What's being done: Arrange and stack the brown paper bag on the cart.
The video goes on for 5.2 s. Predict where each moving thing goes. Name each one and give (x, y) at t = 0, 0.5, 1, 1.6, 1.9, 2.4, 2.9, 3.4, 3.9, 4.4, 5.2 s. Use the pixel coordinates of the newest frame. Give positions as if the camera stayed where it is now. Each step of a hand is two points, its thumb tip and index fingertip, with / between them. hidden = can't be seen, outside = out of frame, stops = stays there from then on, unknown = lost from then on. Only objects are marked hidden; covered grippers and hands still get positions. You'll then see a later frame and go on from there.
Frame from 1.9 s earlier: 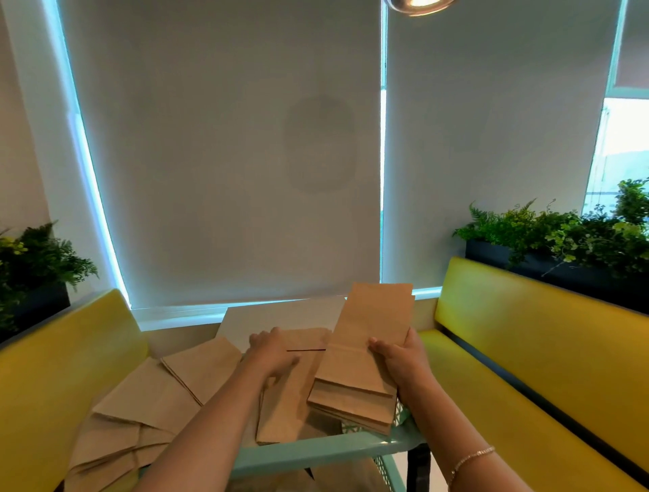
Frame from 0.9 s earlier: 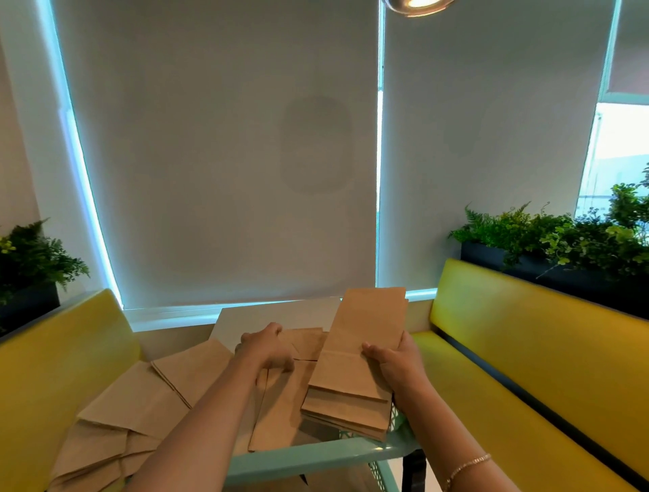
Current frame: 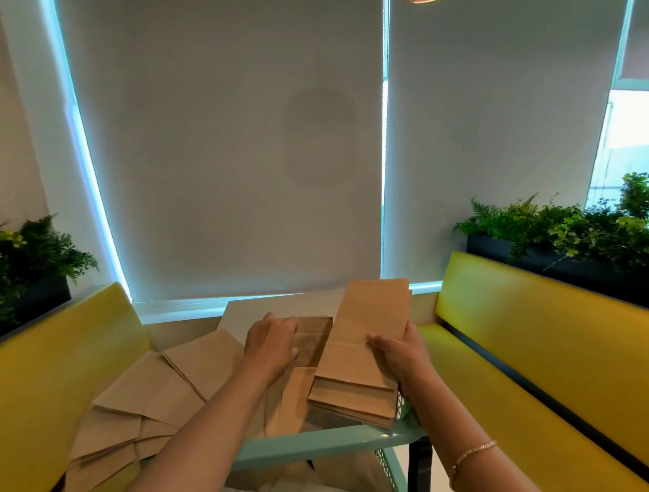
stack of brown paper bags: (363, 350) (363, 351) (361, 363) (359, 357) (359, 355) (361, 356) (361, 377) (353, 365) (354, 365) (356, 361) (350, 350)
brown paper bag: (301, 370) (299, 351) (351, 308) (359, 339) (361, 338) (361, 339) hidden hidden hidden hidden hidden
brown paper bag: hidden hidden (292, 376) (296, 372) (293, 371) (317, 268) (362, 331) (357, 336) (357, 335) (361, 332) hidden
brown paper bag: hidden hidden hidden hidden hidden (294, 380) (294, 380) (294, 380) (298, 366) (286, 282) (319, 342)
left hand: (297, 336)/(297, 327) (283, 314)/(276, 307) (297, 312)/(299, 308) (304, 350)/(295, 324) (307, 352)/(293, 322) (286, 271)/(286, 264) (319, 369)/(331, 365) (296, 341)/(295, 316) (287, 338)/(277, 311) (258, 259)/(254, 256) (342, 355)/(308, 341)
right hand: (362, 339)/(379, 322) (363, 338)/(380, 324) (393, 318)/(386, 317) (368, 338)/(378, 323) (369, 335)/(382, 322) (376, 324)/(380, 322) (391, 298)/(376, 320) (372, 345)/(370, 329) (371, 345)/(370, 327) (373, 342)/(370, 328) (379, 317)/(369, 305)

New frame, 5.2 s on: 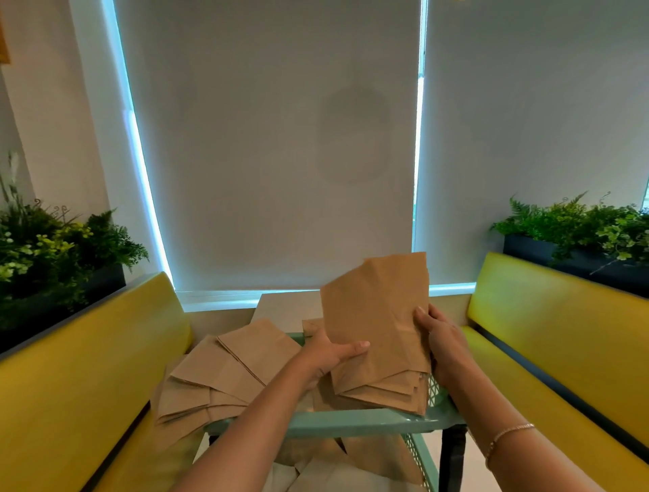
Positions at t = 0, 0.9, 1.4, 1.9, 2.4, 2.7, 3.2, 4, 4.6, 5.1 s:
stack of brown paper bags: (385, 340) (387, 340) (387, 342) (380, 346) (360, 346) (355, 348) (366, 345) (372, 353) stops
brown paper bag: (363, 325) (389, 332) (384, 336) hidden hidden hidden hidden hidden hidden hidden
brown paper bag: (319, 380) (330, 349) (355, 277) (379, 340) (356, 341) (350, 343) (361, 338) hidden hidden hidden
brown paper bag: (261, 350) (261, 350) (261, 350) (261, 350) (279, 365) (278, 360) (288, 298) (368, 328) (363, 337) (366, 341)
left hand: (378, 343)/(344, 330) (330, 342)/(301, 312) (327, 287)/(328, 276) (307, 348)/(331, 342) (271, 346)/(249, 336) (273, 334)/(276, 326) (260, 257)/(263, 257) (344, 353)/(372, 337) (336, 349)/(360, 331) (306, 352)/(303, 340)
right hand: (414, 310)/(404, 298) (394, 334)/(397, 315) (401, 321)/(396, 318) (384, 344)/(389, 324) (364, 340)/(373, 322) (360, 342)/(369, 323) (373, 338)/(378, 324) (399, 309)/(382, 323) (393, 316)/(384, 336) (381, 349)/(384, 337)

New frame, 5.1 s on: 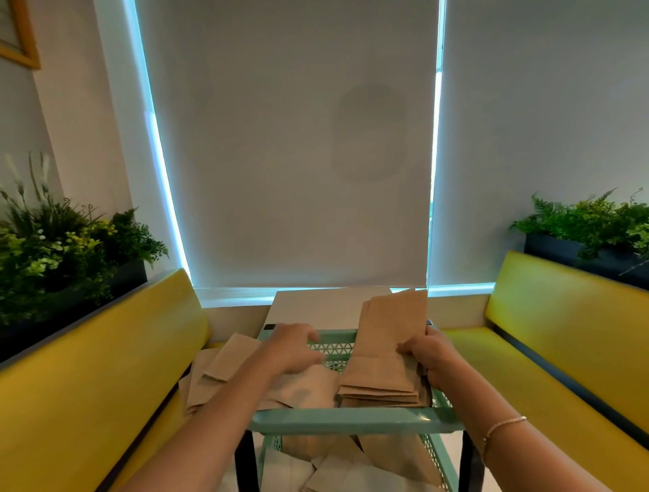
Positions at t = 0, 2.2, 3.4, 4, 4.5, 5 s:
stack of brown paper bags: (387, 350) (369, 351) (369, 351) (376, 352) (372, 351) (373, 347)
brown paper bag: (253, 367) (267, 355) (366, 351) (370, 358) hidden hidden
brown paper bag: (205, 383) (205, 383) (264, 375) (346, 310) (367, 349) (367, 344)
brown paper bag: (217, 408) (217, 408) (217, 408) (217, 408) (217, 408) (249, 333)
left hand: (323, 349)/(320, 337) (249, 311)/(233, 294) (243, 354)/(212, 355) (334, 312)/(337, 310) (348, 380)/(349, 352) (255, 297)/(249, 302)
right hand: (399, 348)/(401, 337) (380, 357)/(385, 350) (382, 349)/(392, 340) (400, 326)/(396, 338) (386, 346)/(394, 341) (394, 342)/(403, 327)

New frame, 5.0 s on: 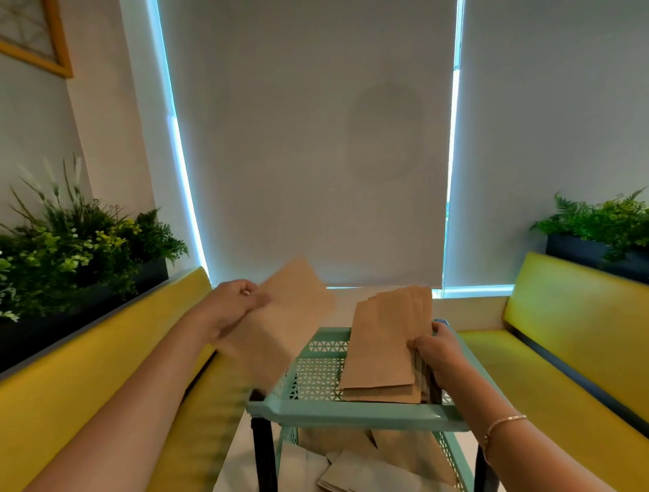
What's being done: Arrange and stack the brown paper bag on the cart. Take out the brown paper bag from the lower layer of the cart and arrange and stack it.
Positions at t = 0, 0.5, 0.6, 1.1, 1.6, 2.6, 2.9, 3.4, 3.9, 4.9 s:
stack of brown paper bags: (388, 345) (374, 326) (371, 322) (349, 296) (366, 335) (367, 343) (369, 354) (363, 367) (367, 374) (370, 374)
brown paper bag: (276, 323) (372, 325) hidden hidden hidden hidden hidden hidden hidden hidden
stack of pale brown paper bags: hidden hidden hidden hidden hidden hidden hidden (389, 486) (389, 486) (366, 478)
left hand: (274, 294)/(268, 299) (368, 321)/(362, 328) (365, 313)/(358, 317) (358, 306)/(359, 304) (332, 324)/(318, 304) (335, 327)/(330, 313) (325, 360)/(319, 345) (322, 366)/(299, 353) (318, 372)/(311, 369) outside
right hand: (409, 341)/(418, 327) (395, 299)/(386, 300) (404, 285)/(383, 306) (388, 326)/(393, 304) (402, 336)/(411, 308) (417, 343)/(404, 307) (418, 365)/(413, 346) (415, 353)/(414, 358) (413, 354)/(420, 334) outside/(410, 488)

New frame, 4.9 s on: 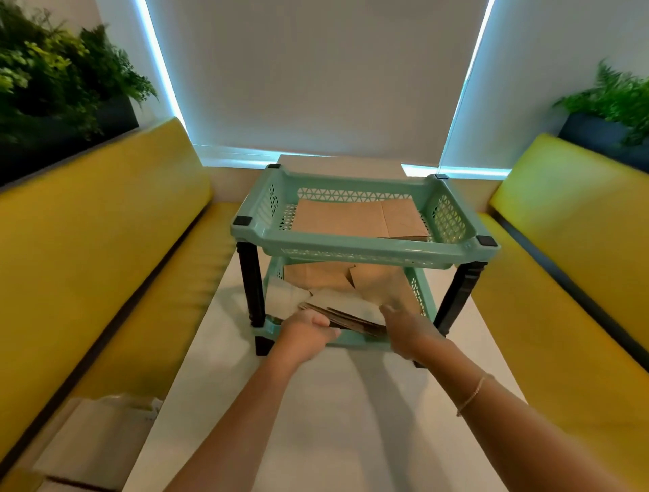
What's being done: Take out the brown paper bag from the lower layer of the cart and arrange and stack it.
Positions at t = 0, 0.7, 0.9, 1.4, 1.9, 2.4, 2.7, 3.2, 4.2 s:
stack of pale brown paper bags: (345, 304) (339, 319) (320, 333) (308, 332) (306, 330) (308, 335) (311, 337) (316, 352) (345, 367)
pale brown paper bag: hidden hidden (352, 309) (337, 300) (309, 325) (310, 332) (312, 335) hidden hidden
small bunch of brown paper bags: hidden hidden hidden hidden (353, 315) (340, 311) (350, 298) (342, 336) (368, 365)
left hand: (341, 327)/(329, 323) (333, 322)/(327, 312) (307, 322)/(301, 314) (296, 326)/(285, 316) (296, 311)/(289, 322) (296, 333)/(290, 326) (301, 330)/(290, 321) (325, 337)/(311, 330) (339, 354)/(329, 346)
right hand: (396, 333)/(381, 314) (337, 343)/(335, 332) (348, 331)/(358, 294) (350, 310)/(353, 322) (318, 358)/(309, 349) (359, 322)/(357, 323) (378, 301)/(373, 310) (329, 362)/(339, 369) (363, 355)/(369, 336)

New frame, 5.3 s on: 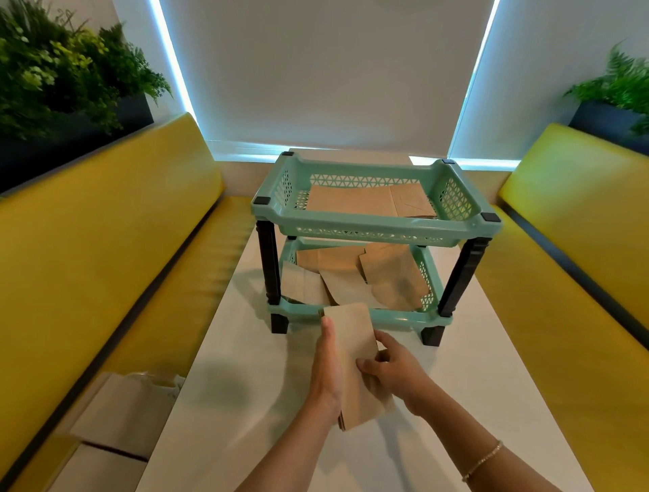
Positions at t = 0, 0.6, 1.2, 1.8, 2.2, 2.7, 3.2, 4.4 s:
stack of pale brown paper bags: (355, 363) (328, 305) (324, 301) (324, 299) (327, 302) (329, 300) (331, 296) (327, 301)
brown paper bag: (393, 275) (395, 268) (383, 262) (327, 294) (329, 296) (331, 296) hidden hidden
brown paper bag: hidden hidden hidden (392, 271) (391, 275) (394, 277) (335, 294) (329, 300)
left hand: (334, 308)/(358, 322) (325, 314)/(320, 298) (319, 302)/(315, 294) (320, 294)/(315, 293) (324, 295)/(317, 295) (324, 292)/(317, 292) (332, 288)/(323, 287) (320, 292)/(314, 294)
right hand: (354, 357)/(364, 329) (369, 289)/(387, 285) (398, 267)/(393, 262) (389, 285)/(406, 275) (368, 302)/(408, 286) (404, 262)/(403, 260) (343, 286)/(354, 286) (377, 278)/(406, 279)

